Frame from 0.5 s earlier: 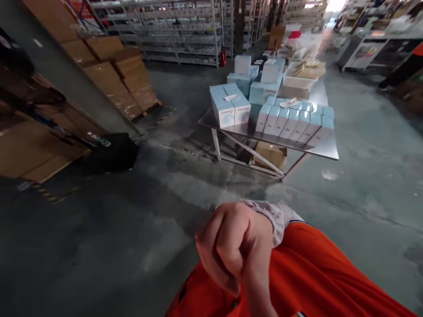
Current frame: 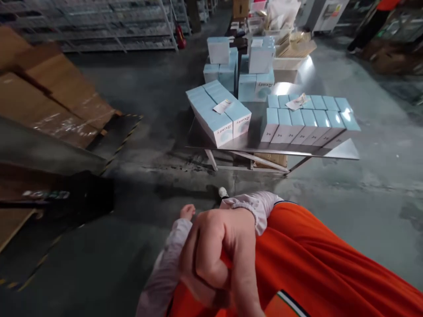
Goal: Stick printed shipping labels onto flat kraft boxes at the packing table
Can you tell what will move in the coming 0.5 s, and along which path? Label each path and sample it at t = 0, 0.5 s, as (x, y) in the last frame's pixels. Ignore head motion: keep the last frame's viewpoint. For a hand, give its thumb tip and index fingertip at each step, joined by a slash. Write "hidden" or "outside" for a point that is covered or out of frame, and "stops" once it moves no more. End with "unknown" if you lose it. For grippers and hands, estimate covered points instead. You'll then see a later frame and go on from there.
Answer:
right hand: outside/(237, 260) (168, 89)/(177, 105)

